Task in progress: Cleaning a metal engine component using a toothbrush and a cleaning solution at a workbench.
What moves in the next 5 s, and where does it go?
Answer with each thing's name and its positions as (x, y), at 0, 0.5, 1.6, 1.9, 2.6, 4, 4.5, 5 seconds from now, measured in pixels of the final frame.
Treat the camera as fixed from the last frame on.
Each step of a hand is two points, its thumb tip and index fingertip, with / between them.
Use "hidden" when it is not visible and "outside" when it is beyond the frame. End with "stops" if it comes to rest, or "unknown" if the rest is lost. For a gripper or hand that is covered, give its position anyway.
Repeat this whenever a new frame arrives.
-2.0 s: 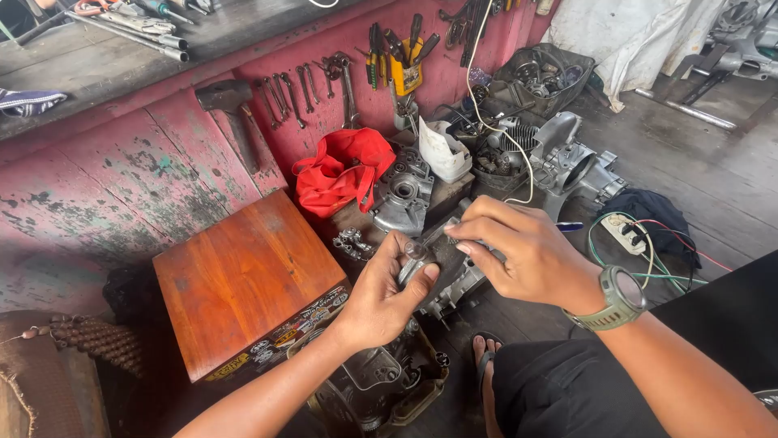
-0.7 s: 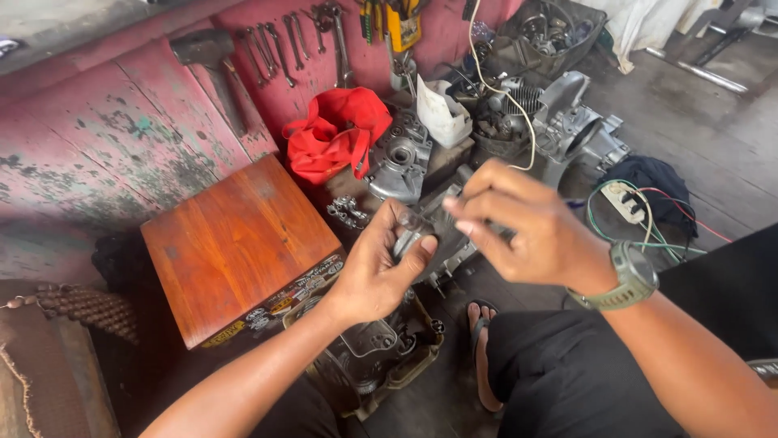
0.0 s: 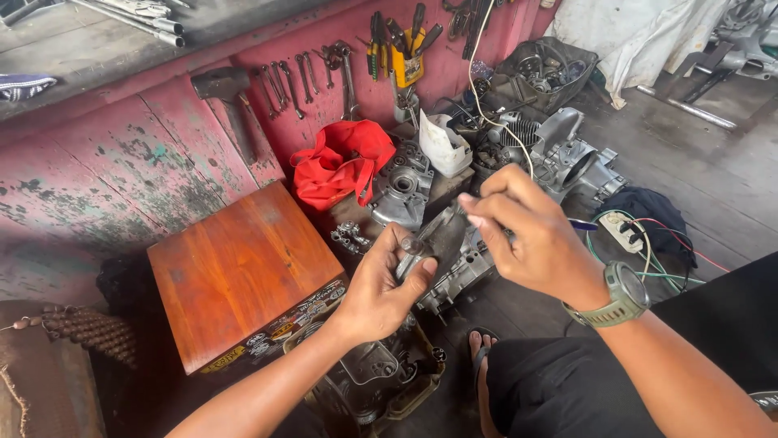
grey metal engine cover: (434, 245) (435, 251) (428, 246) (430, 243) (423, 245) (418, 242) (422, 239) (426, 239)
blue-handled toothbrush: (530, 219) (514, 214) (490, 236) (500, 224) (519, 201) hidden (499, 201) (500, 202)
left hand: (435, 256)/(420, 258) (425, 248)/(412, 253) (438, 266)/(411, 262) (440, 267)/(413, 265) (435, 260)/(406, 262) (436, 258)/(409, 259) (432, 260)/(402, 260) (426, 260)/(401, 257)
right hand: (474, 210)/(473, 223) (485, 205)/(478, 197) (461, 227)/(455, 227) (466, 223)/(461, 222) (469, 221)/(467, 227) (448, 244)/(453, 253) (484, 200)/(487, 204) (487, 198)/(482, 195)

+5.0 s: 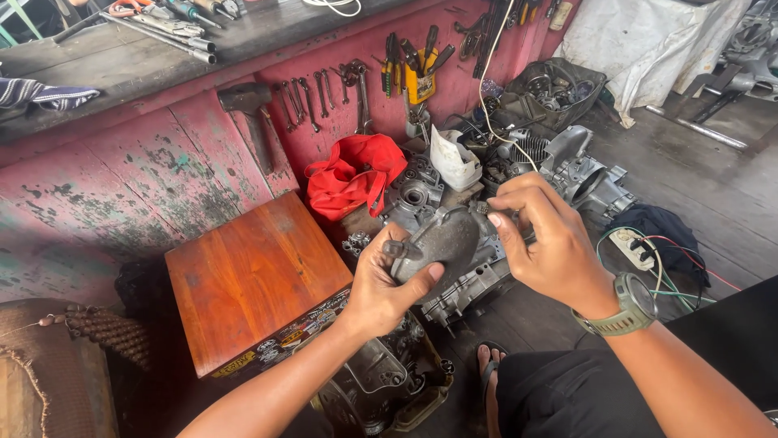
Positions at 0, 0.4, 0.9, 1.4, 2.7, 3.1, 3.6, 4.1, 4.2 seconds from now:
grey metal engine cover: (439, 248) (442, 254) (449, 263) (445, 265) (451, 268) (443, 267) (447, 283) stops
blue-handled toothbrush: (511, 214) (534, 212) (523, 233) (528, 233) (514, 243) (523, 243) (492, 249) hidden hidden
left hand: (438, 268)/(415, 265) (427, 257)/(409, 250) (435, 264)/(417, 252) (427, 266)/(410, 260) (449, 268)/(429, 258) (408, 248)/(399, 265) (420, 247)/(400, 283) (420, 253)/(435, 265) (423, 249)/(428, 270)
right hand: (498, 210)/(494, 206) (515, 204)/(511, 195) (496, 222)/(493, 235) (508, 225)/(516, 240) (501, 234)/(512, 251) (505, 239)/(508, 241) (483, 244)/(489, 249) (485, 244)/(496, 252) (482, 247)/(495, 259)

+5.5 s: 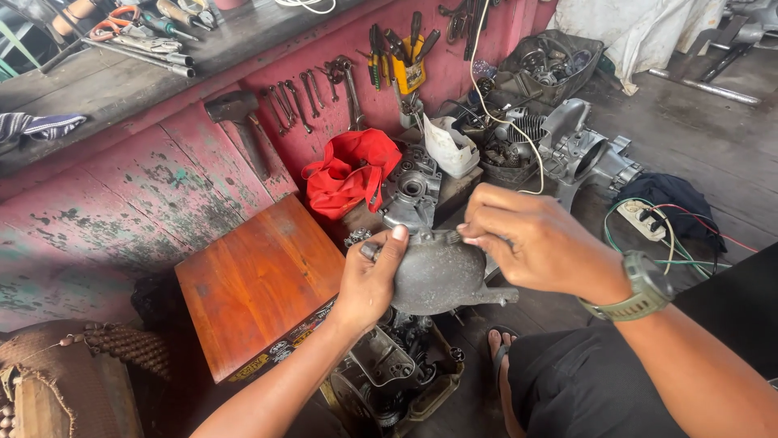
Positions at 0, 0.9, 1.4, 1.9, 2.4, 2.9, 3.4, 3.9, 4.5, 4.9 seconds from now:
grey metal engine cover: (436, 273) (436, 272) (433, 261) (434, 257) (422, 266) (434, 234) (446, 244) (467, 250) (469, 267) (465, 279)
blue-handled toothbrush: (486, 237) (493, 210) (497, 195) (498, 192) (493, 197) (537, 176) hidden hidden (569, 188) (549, 194)
left hand: (399, 231)/(405, 266) (402, 231)/(405, 267) (406, 235)/(411, 265) (407, 236)/(412, 263) (385, 227)/(428, 238) (391, 245)/(406, 235) (406, 272)/(410, 252) (427, 261)/(435, 260) (430, 266)/(433, 269) (433, 267)/(435, 274)
right hand: (471, 233)/(479, 251) (470, 232)/(479, 253) (474, 224)/(478, 248) (485, 217)/(476, 247) (455, 232)/(450, 255) (513, 182)/(511, 169) (519, 187)/(516, 181) (515, 184)/(515, 179) (486, 208)/(487, 208) (473, 219)/(475, 222)

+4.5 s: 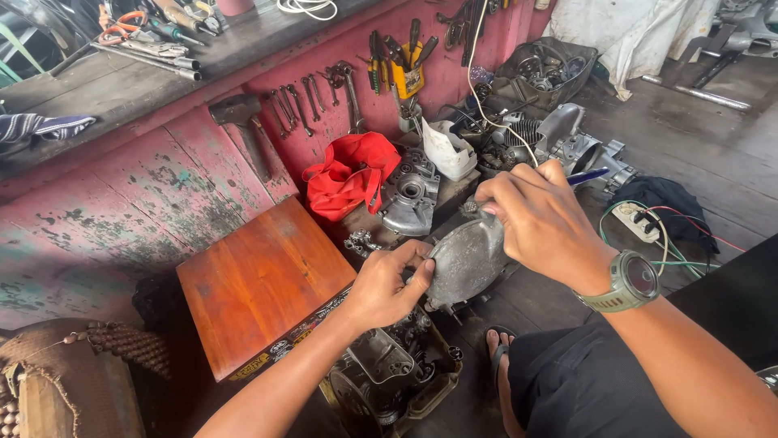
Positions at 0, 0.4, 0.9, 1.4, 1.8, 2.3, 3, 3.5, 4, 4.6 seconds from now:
grey metal engine cover: (468, 260) (464, 272) (442, 241) (432, 239) (427, 240) (429, 239) (431, 240) (427, 243) (433, 253) (434, 256)
blue-handled toothbrush: (563, 184) (544, 190) (535, 205) (525, 221) (514, 235) (513, 221) (519, 223) (510, 207) (497, 192) (494, 186)
left hand: (430, 260)/(433, 263) (433, 261)/(435, 268) (440, 273)/(425, 264) (438, 268)/(422, 261) (436, 267)/(421, 261) (436, 263)/(422, 253) (440, 271)/(429, 249) (439, 270)/(429, 238) (447, 276)/(444, 226) (446, 279)/(444, 229)
right hand: (484, 203)/(484, 203) (471, 214)/(473, 217) (483, 187)/(484, 181) (468, 212)/(467, 218) (444, 239)/(453, 243) (450, 222)/(464, 234) (451, 240)/(463, 250) (446, 233)/(449, 231) (446, 241)/(451, 250) (479, 234)/(444, 248)

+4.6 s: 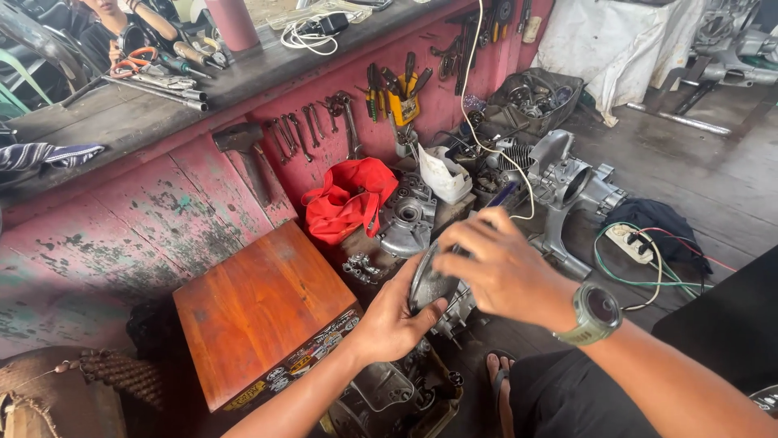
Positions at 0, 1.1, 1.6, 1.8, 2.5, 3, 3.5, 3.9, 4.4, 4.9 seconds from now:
grey metal engine cover: (433, 277) (431, 289) (432, 282) (432, 282) (425, 264) (436, 270) (435, 265) (431, 265) (426, 267) (434, 257)
blue-handled toothbrush: (489, 209) (473, 225) (480, 216) (479, 217) (474, 212) hidden hidden hidden hidden hidden
left hand: (446, 300)/(443, 251) (450, 314)/(443, 246) (449, 302)/(438, 295) (448, 303)/(441, 290) (440, 290)/(435, 274) (457, 298)/(445, 292) (450, 306)/(432, 239) (385, 257)/(421, 240) (392, 276)/(407, 250) (427, 279)/(416, 219)
right hand: (476, 256)/(443, 269) (444, 261)/(439, 267) (458, 252)/(444, 263) (456, 255)/(441, 263) (461, 223)/(467, 208) (451, 220)/(456, 191) (444, 208)/(439, 186) (447, 203)/(440, 174) (444, 211)/(440, 182) (455, 203)/(453, 170)

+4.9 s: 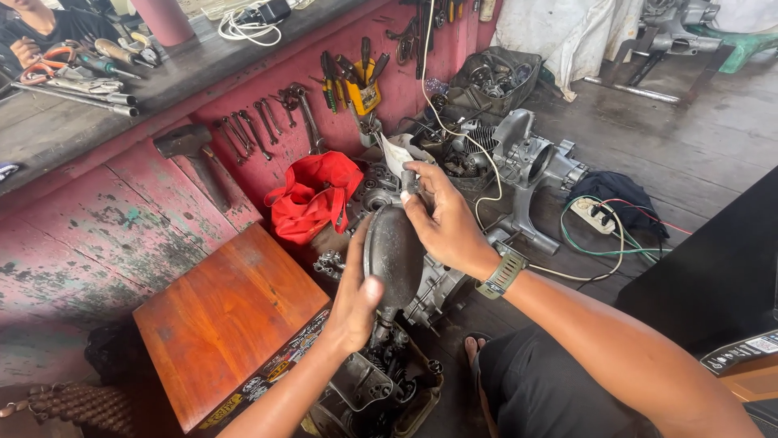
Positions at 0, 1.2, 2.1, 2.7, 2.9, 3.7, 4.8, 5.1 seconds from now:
grey metal engine cover: (393, 255) (392, 240) (399, 251) (396, 251) (397, 253) (396, 251) (392, 248) (388, 246)
blue-handled toothbrush: hidden (468, 188) (474, 224) (469, 238) (466, 226) (461, 231) (459, 241) (459, 241)
left hand: (381, 283)/(372, 217) (406, 268)/(396, 267) (413, 283)/(401, 284) (411, 282)/(399, 283) (409, 284)/(398, 285) (410, 280)/(397, 286) (412, 283)/(398, 289) (405, 279)/(393, 286)
right hand: (412, 196)/(406, 162) (451, 195)/(455, 158) (424, 235)/(425, 239) (416, 256)/(419, 263) (426, 231)/(419, 233) (434, 218)/(429, 215) (431, 224)/(434, 228) (434, 227)/(436, 228)

